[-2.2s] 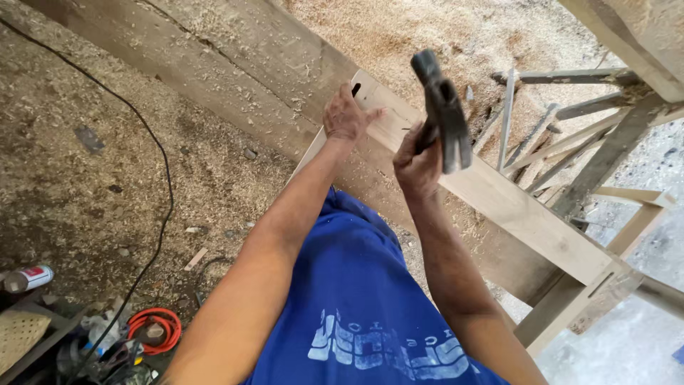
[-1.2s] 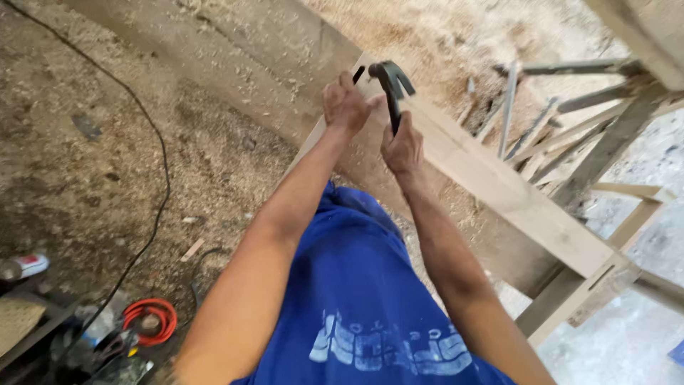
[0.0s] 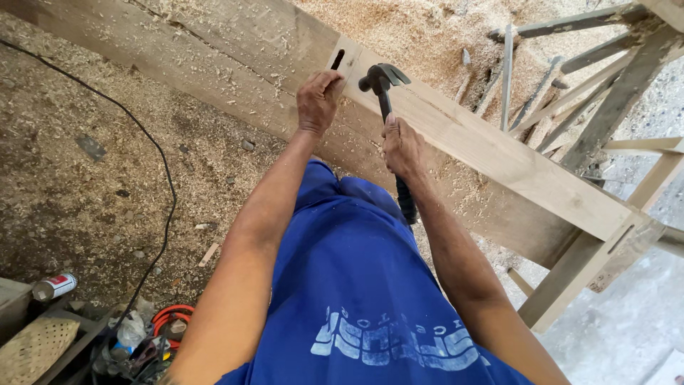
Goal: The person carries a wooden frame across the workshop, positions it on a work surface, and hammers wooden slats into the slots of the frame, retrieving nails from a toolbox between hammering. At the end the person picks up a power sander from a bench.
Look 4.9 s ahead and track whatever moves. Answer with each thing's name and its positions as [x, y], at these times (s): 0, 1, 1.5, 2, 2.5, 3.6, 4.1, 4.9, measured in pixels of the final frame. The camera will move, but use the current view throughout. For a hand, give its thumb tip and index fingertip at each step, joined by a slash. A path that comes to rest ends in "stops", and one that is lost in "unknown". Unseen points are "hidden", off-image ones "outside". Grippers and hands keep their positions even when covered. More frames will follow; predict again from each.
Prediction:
black claw hammer: [388, 115] [409, 106] [396, 100] [389, 101] [370, 97] [403, 89] [412, 89] [374, 102]
left hand: [341, 77]/[340, 75] [344, 81]/[342, 79] [341, 82]/[342, 81] [340, 81]/[342, 80] [366, 95]/[323, 77] [367, 94]/[322, 75] [369, 96]/[325, 76] [364, 89]/[331, 69]
right hand: [391, 115]/[386, 137] [415, 129]/[401, 133] [404, 125]/[398, 125] [396, 122]/[392, 132] [379, 112]/[380, 118] [406, 111]/[399, 125] [405, 113]/[395, 118] [376, 113]/[384, 119]

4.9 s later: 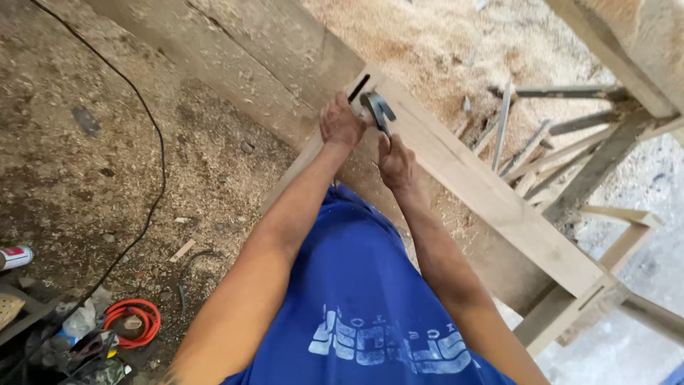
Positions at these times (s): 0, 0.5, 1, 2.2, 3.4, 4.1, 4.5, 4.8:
black claw hammer: [383, 126] [392, 127] [391, 124] [500, 331] [574, 319] stops
wooden frame with slotted legs: [481, 192] [485, 196] [482, 194] [475, 180] [436, 165] [415, 130] [459, 42] [434, 63]
left hand: [374, 114]/[346, 89] [336, 155]/[315, 112] [319, 162]/[296, 131] [424, 265]/[427, 255] [487, 215]/[473, 209] [454, 157]/[445, 156] [456, 65]/[452, 41] [409, 69]/[423, 39]
right hand: [382, 137]/[388, 144] [382, 142]/[406, 120] [384, 136]/[396, 118] [477, 329]/[478, 332] [544, 268]/[584, 270] [551, 273]/[593, 273] [654, 247]/outside [602, 229]/outside

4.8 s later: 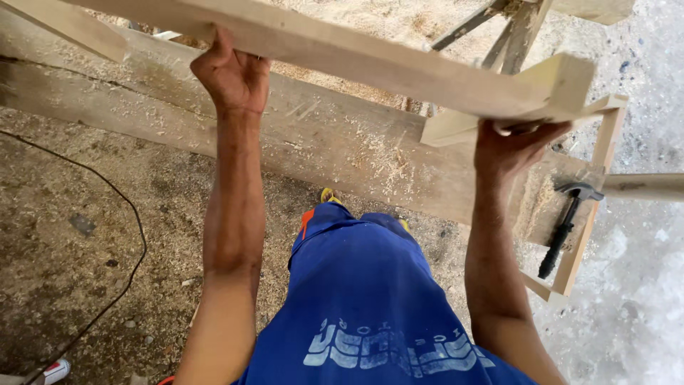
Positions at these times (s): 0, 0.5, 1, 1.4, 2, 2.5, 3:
wooden frame with slotted legs: [315, 45] [324, 41] outside stops
left hand: [216, 29]/[221, 5] [210, 45]/[218, 35] [259, 131]/[252, 128] [203, 184]/[204, 181] [122, 184]/[131, 182] [64, 163]/[71, 162] [3, 117]/[14, 118]
right hand: [493, 102]/[576, 108] [463, 130]/[554, 118] [450, 159]/[468, 150] [315, 186]/[318, 173] [110, 181]/[118, 164] [48, 108]/[70, 105] outside

